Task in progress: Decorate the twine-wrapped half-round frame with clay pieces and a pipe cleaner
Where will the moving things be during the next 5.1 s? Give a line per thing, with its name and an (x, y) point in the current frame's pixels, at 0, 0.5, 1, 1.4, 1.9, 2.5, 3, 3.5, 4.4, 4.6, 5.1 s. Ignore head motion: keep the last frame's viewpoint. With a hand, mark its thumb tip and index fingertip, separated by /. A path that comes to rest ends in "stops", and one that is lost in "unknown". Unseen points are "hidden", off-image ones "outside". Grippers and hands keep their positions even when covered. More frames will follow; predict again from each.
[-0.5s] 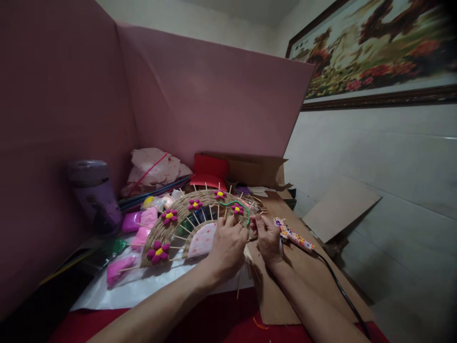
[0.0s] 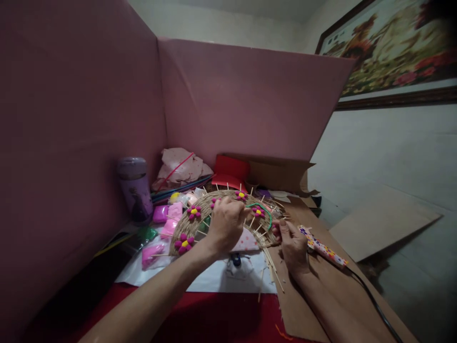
green clay in clear plastic bag: (146, 234) (146, 234) (148, 233) (149, 232) (238, 214) (254, 227) (262, 231) (262, 231) (257, 233) (256, 236) (248, 248)
yellow pipe cleaner: (113, 244) (113, 244) (113, 244) (113, 244) (113, 244) (113, 244) hidden hidden (171, 191) (186, 190) (186, 190)
left hand: (246, 209)/(242, 219) (155, 208)/(159, 209) (156, 228)/(159, 227) (151, 222)/(156, 222) (240, 211)/(231, 204) (208, 216)/(209, 219) (151, 227)/(149, 232) unknown
right hand: (281, 220)/(271, 223) (281, 221)/(272, 224) (281, 221)/(272, 223) (280, 222)/(271, 225) (269, 232)/(262, 236) (260, 236)/(261, 244) (262, 236)/(261, 241) (262, 236)/(261, 241) (260, 234)/(260, 242) (261, 236)/(263, 247) (262, 233)/(263, 249)

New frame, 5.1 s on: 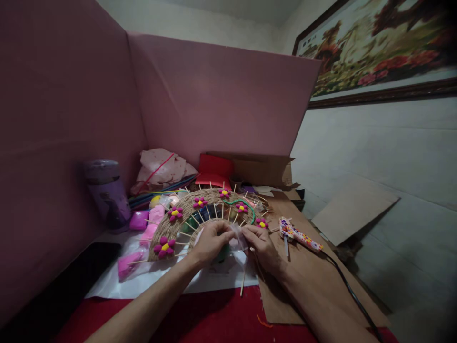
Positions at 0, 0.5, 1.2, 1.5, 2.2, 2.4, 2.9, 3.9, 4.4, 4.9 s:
green clay in clear plastic bag: (228, 245) (225, 246) (226, 242) (227, 241) (227, 243) (228, 248) (242, 229) (226, 225) (228, 231) (226, 235)
left hand: (237, 234)/(233, 239) (229, 230)/(225, 237) (227, 229)/(225, 235) (227, 229)/(224, 236) (229, 231)/(226, 239) (230, 233)/(227, 242) (239, 239)/(231, 247) (230, 239)/(230, 250) (236, 246)/(236, 253) (226, 223)/(226, 227)
right hand: (241, 229)/(244, 245) (239, 232)/(240, 247) (236, 237)/(235, 244) (236, 236)/(235, 247) (235, 239)/(235, 249) (233, 245)/(234, 250) (239, 241)/(240, 247) (237, 244)/(225, 232) (237, 241)/(229, 234) (237, 241)/(231, 229)

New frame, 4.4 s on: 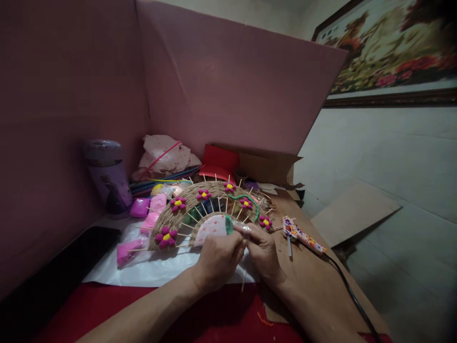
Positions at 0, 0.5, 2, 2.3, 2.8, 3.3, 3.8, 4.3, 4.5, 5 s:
green clay in clear plastic bag: (233, 226) (231, 230) (229, 233) (228, 232) (230, 229) (230, 238) (229, 233) (229, 235) (230, 233) (231, 238)
left hand: (241, 241)/(240, 249) (232, 217)/(231, 221) (232, 219)/(228, 224) (228, 216)/(225, 222) (231, 217)/(231, 224) (235, 222)/(231, 232) (230, 215)/(226, 224) (233, 218)/(228, 226) (230, 215)/(226, 224) (233, 218)/(230, 228)
right hand: (242, 236)/(234, 229) (242, 236)/(236, 224) (243, 244)/(230, 233) (242, 246)/(227, 231) (243, 245)/(229, 223) (246, 249)/(233, 248) (244, 247)/(230, 238) stops

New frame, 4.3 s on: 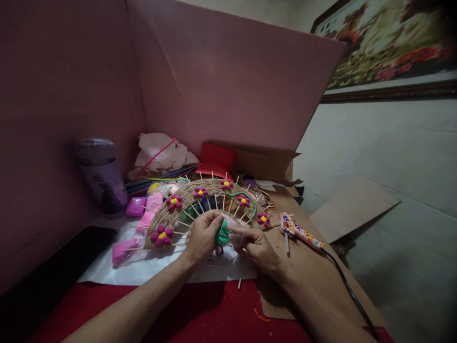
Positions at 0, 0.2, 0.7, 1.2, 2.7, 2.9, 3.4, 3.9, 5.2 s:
green clay in clear plastic bag: (225, 232) (225, 230) (226, 235) (227, 230) (227, 237) (227, 238) (225, 242) hidden (214, 273)
left hand: (228, 215)/(224, 223) (225, 212)/(222, 221) (229, 215)/(226, 225) (225, 213)/(223, 220) (224, 219)/(229, 224) (222, 221)/(227, 224) (222, 222)/(228, 223) (234, 236)/(238, 242) (243, 247)/(231, 248)
right hand: (241, 247)/(225, 235) (241, 245)/(225, 230) (240, 245)/(225, 232) (241, 243)/(227, 223) (242, 243)/(226, 231) (241, 244)/(224, 232) (240, 246)/(222, 240) (243, 258)/(244, 259) (227, 271)/(228, 285)

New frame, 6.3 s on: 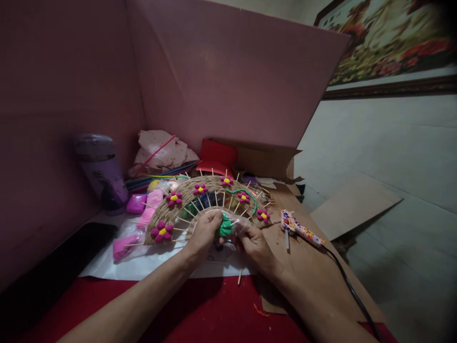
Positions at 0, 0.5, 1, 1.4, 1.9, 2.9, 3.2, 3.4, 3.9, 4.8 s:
left hand: (228, 212)/(227, 223) (228, 212)/(225, 225) (226, 209)/(225, 216) (229, 213)/(224, 215) (229, 211)/(219, 214) (225, 210)/(218, 212) (225, 212)/(221, 214) (225, 211)/(221, 214) (223, 210)/(219, 213) (225, 212)/(222, 216)
right hand: (233, 230)/(233, 240) (227, 234)/(228, 241) (235, 226)/(232, 228) (234, 228)/(231, 231) (232, 230)/(229, 229) (234, 231)/(227, 225) (234, 236)/(224, 224) (234, 238)/(222, 229) (232, 235)/(222, 222) (232, 234)/(223, 227)

